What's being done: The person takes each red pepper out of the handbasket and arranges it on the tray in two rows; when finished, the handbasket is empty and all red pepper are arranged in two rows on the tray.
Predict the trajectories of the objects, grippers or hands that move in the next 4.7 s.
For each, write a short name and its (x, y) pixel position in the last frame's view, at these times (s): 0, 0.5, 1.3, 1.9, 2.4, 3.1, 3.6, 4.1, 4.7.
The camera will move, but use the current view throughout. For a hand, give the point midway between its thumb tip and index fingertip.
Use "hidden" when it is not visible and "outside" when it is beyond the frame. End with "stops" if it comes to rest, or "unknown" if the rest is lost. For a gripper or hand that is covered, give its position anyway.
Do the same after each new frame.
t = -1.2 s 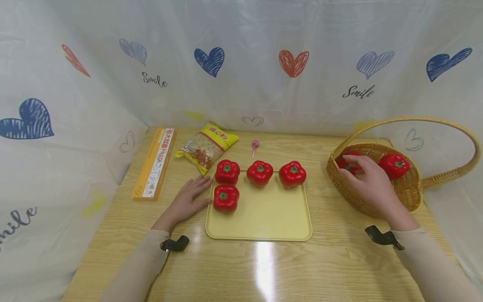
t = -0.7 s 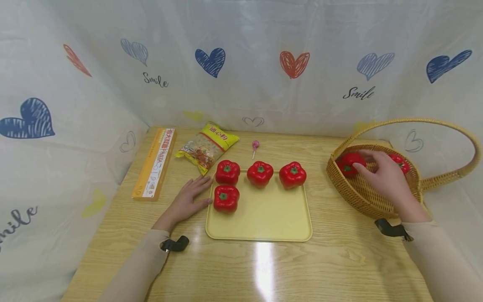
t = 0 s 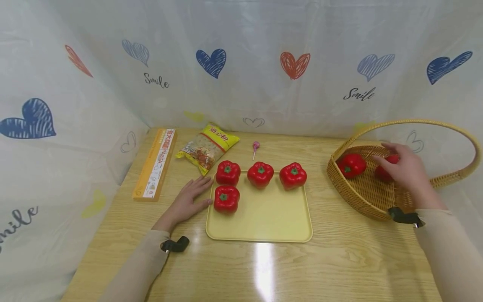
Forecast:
right hand: (380, 148) (390, 151) (390, 161) (388, 162) (388, 162) (388, 159) (386, 159) (384, 160) (385, 165)

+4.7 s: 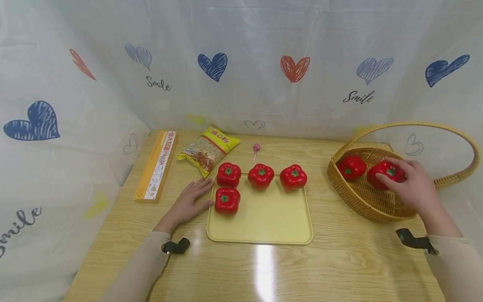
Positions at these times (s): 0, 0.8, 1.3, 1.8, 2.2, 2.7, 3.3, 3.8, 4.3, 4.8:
red bell pepper: (385, 174) (381, 177) (375, 179) (365, 181) (355, 186) (341, 191) (326, 195) (315, 197) (302, 199) (289, 201)
right hand: (384, 167) (380, 171) (373, 173) (362, 177) (351, 184) (335, 191) (319, 194) (309, 197) (296, 200) (281, 202)

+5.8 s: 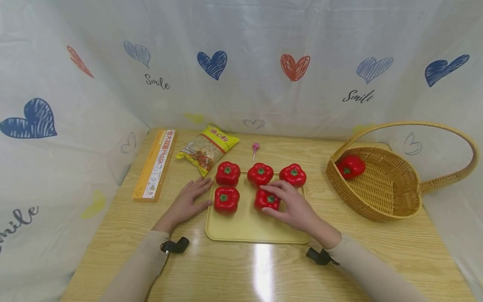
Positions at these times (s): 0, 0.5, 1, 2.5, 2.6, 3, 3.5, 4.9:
right hand: (259, 201) (256, 201) (253, 202) (261, 199) (262, 200) (267, 199) (275, 199) (318, 186)

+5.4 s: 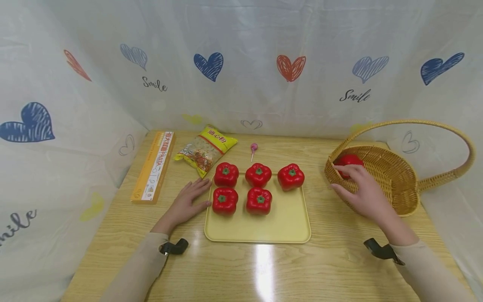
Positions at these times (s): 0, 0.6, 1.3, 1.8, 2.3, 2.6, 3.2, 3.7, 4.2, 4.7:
red bell pepper: (349, 164) (349, 164) (349, 164) (348, 167) (349, 167) (350, 167) (353, 167) (358, 169) (364, 169) (367, 169)
right hand: (333, 178) (349, 168) (351, 161) (346, 164) (347, 165) (349, 164) (354, 164) (360, 164) (363, 164) (364, 165)

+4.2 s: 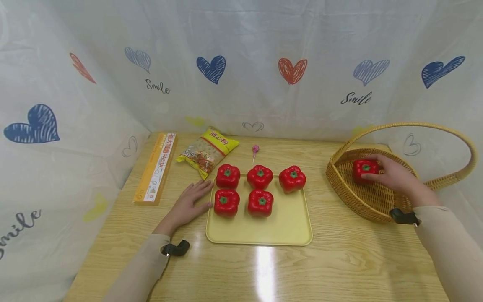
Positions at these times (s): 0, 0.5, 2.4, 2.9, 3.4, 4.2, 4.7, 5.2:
red bell pepper: (365, 171) (369, 171) (374, 172) (376, 173) (376, 175) (377, 178) (376, 179) (370, 183)
right hand: (364, 166) (366, 167) (370, 167) (372, 169) (373, 171) (373, 175) (374, 176) (366, 180)

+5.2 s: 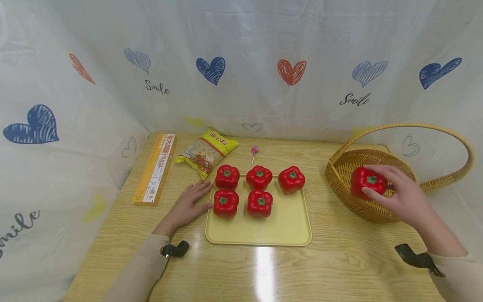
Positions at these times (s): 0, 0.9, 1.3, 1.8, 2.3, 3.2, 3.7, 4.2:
red bell pepper: (369, 183) (346, 194) (337, 197) (324, 199) (311, 202) (296, 204) (294, 204) hidden
right hand: (365, 180) (340, 194) (332, 196) (320, 199) (306, 203) (291, 205) (288, 205) unknown

